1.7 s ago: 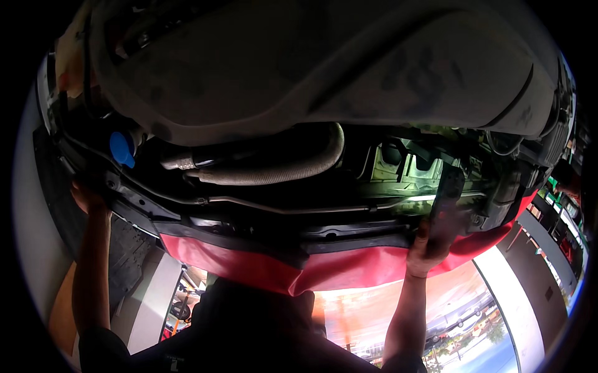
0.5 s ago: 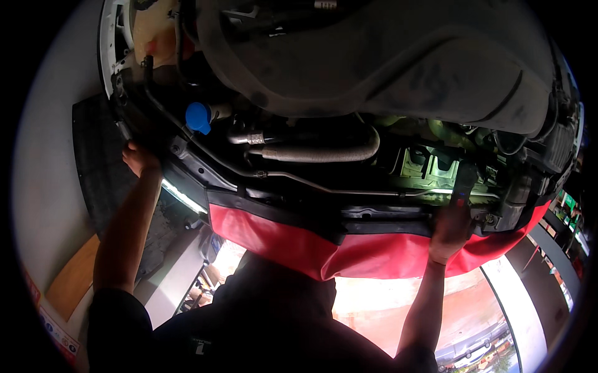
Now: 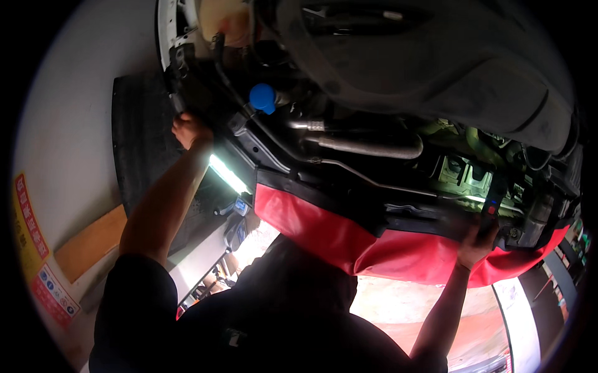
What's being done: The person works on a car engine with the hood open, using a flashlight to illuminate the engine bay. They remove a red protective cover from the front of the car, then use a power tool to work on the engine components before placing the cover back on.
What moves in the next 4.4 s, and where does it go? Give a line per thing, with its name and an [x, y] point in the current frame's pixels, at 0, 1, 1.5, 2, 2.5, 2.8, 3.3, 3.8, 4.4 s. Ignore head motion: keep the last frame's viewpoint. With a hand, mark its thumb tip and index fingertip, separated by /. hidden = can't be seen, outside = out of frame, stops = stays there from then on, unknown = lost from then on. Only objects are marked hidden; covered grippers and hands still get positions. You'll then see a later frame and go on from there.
black handheld work flashlight: [491, 205] [494, 207] [494, 203] [381, 172] [180, 208] [169, 255] [218, 276] [328, 260] [450, 216]
left hand: [184, 115]/[180, 115] [187, 116]/[180, 118] [196, 113]/[184, 114] [207, 106]/[188, 109] [174, 196]/[189, 177] [157, 259]/[160, 238] [206, 286]/[208, 261] [188, 85]/[186, 69] [189, 37]/[191, 22]
right hand: [477, 216]/[493, 212] [482, 219]/[498, 215] [483, 211]/[497, 208] [350, 190]/[383, 177] [182, 233]/[190, 220] [179, 262]/[181, 256] [223, 282]/[225, 274] [329, 267]/[316, 266] [455, 221]/[435, 219]

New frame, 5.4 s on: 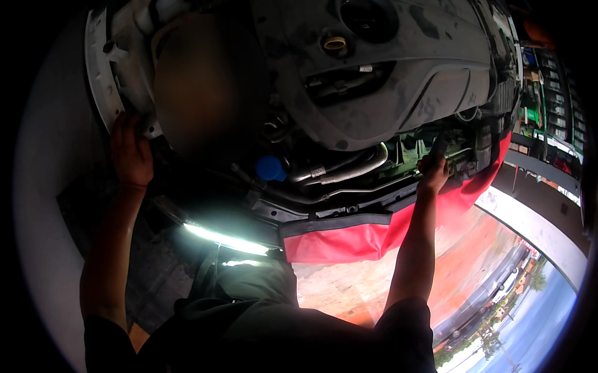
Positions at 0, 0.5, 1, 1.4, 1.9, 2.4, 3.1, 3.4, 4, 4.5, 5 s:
black handheld work flashlight: [435, 154] [408, 174] [296, 205] [295, 274] [282, 334] [276, 333] [284, 340] [279, 333] [280, 332] [278, 333] [279, 327]
black coolant reservoir cap with yellow label: [172, 49] [172, 49] [172, 49] [172, 49] [197, 41] [198, 38] [193, 42] [199, 36] [194, 37] stops
left hand: [138, 136]/[136, 112] [147, 136]/[144, 121] [144, 133]/[143, 120] [160, 103]/[149, 76] [216, 49]/[210, 24] [220, 40]/[208, 16] [194, 64]/[211, 21] [209, 53]/[205, 18] [203, 55]/[208, 15] [212, 47]/[204, 15] [204, 47]/[202, 14]
right hand: [442, 152]/[433, 158] [413, 180]/[400, 186] [299, 224]/[299, 213] [290, 288]/[295, 278] [274, 346]/[281, 333] [267, 348]/[276, 333] [280, 352]/[283, 339] [275, 345]/[278, 334] [272, 344]/[280, 331] [270, 344]/[278, 331] [273, 340]/[279, 325]

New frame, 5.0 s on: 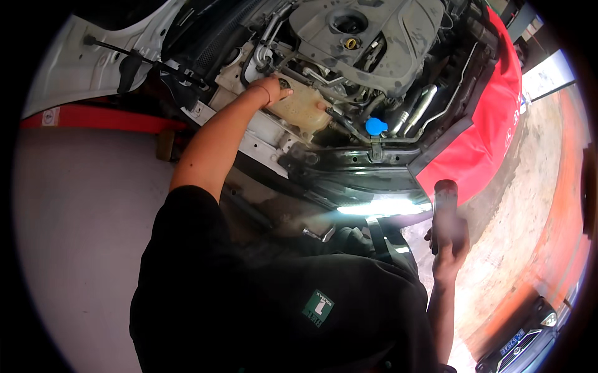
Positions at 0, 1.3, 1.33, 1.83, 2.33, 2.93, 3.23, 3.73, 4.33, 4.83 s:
black handheld work flashlight: [444, 216] [446, 212] [446, 212] [435, 215] [368, 162] [370, 154] [364, 152] [364, 157] [382, 159] [409, 170]
right hand: [444, 228]/[445, 222] [446, 223]/[445, 220] [445, 223]/[445, 220] [435, 228]/[435, 221] [371, 179]/[369, 171] [373, 165]/[373, 162] [367, 167]/[368, 164] [369, 167]/[370, 166] [385, 171]/[385, 168] [411, 180]/[407, 178]

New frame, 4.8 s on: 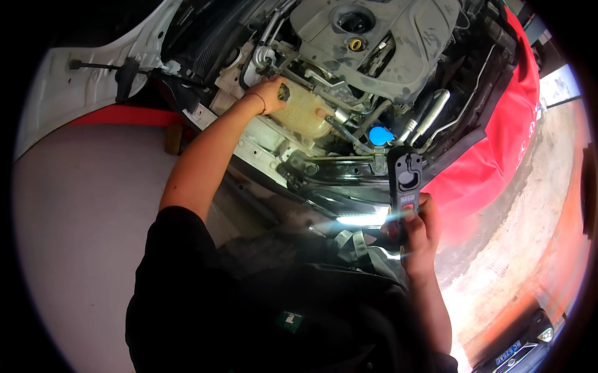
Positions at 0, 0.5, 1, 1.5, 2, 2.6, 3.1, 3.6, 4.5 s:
black handheld work flashlight: [406, 197] [419, 192] [420, 190] [416, 191] [415, 194] [425, 194] [416, 187] [412, 184] [424, 190]
left hand: [284, 103]/[279, 79] [290, 83]/[273, 80] [290, 93]/[271, 78] [291, 97]/[272, 81] [292, 83]/[273, 78] [287, 102]/[278, 77] [289, 94]/[271, 82] [278, 106]/[284, 85] [278, 104]/[288, 85]
right hand: [406, 210]/[403, 204] [421, 206]/[416, 200] [422, 205]/[418, 200] [417, 205]/[414, 200] [414, 207]/[411, 204] [431, 203]/[421, 207] [423, 199]/[415, 199] [416, 197]/[411, 195] [429, 201]/[422, 201]

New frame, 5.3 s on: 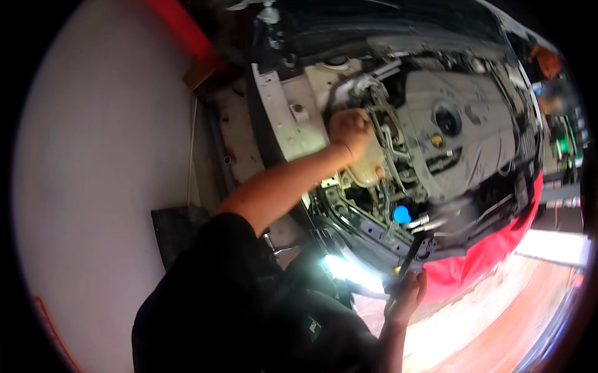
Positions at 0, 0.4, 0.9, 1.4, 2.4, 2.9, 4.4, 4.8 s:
black handheld work flashlight: [411, 266] [404, 259] [401, 266] [406, 276] [412, 281] stops
black coolant reservoir cap with yellow label: [356, 123] [367, 130] [366, 124] [365, 129] [364, 127] [362, 128] [363, 129] [360, 124]
left hand: [367, 138]/[373, 122] [386, 150]/[386, 136] [376, 142]/[370, 123] [366, 143]/[365, 115] [363, 140]/[369, 118] [366, 138]/[369, 117] [365, 139]/[369, 116] [369, 135]/[363, 109]
right hand: [416, 273]/[408, 272] [409, 267]/[402, 265] [403, 274]/[395, 275] [408, 284]/[399, 283] [414, 289]/[404, 288] stops

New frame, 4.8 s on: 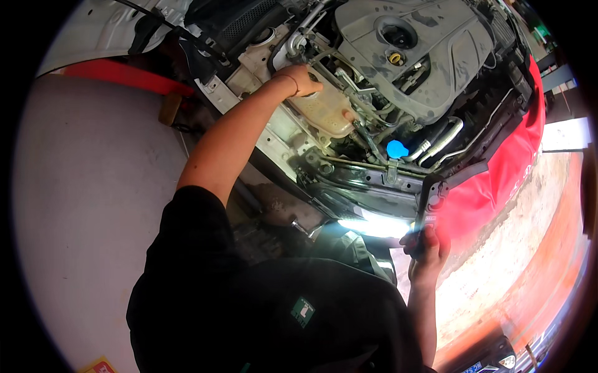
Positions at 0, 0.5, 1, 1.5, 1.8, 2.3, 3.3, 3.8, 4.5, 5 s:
black handheld work flashlight: [426, 217] [425, 214] [423, 209] [428, 211] [435, 215] [433, 210] [445, 211] stops
black coolant reservoir cap with yellow label: [309, 81] [296, 73] [309, 82] [309, 88] [310, 88] [313, 84] [305, 91] [304, 83] stops
left hand: [321, 87]/[306, 66] [313, 73]/[300, 69] [320, 88]/[306, 71] [302, 97]/[319, 76] [308, 96]/[319, 79] [314, 94]/[314, 69] [307, 93]/[317, 75] [301, 94]/[306, 75] [307, 93]/[305, 72] [320, 85]/[302, 65]
right hand: [431, 227]/[423, 226] [430, 223]/[422, 223] [427, 220]/[421, 220] [430, 223]/[424, 220] [437, 223]/[429, 223] [434, 222]/[427, 220] [448, 220]/[440, 220] [450, 223]/[443, 221] [448, 224]/[441, 223] [446, 220]/[439, 219]

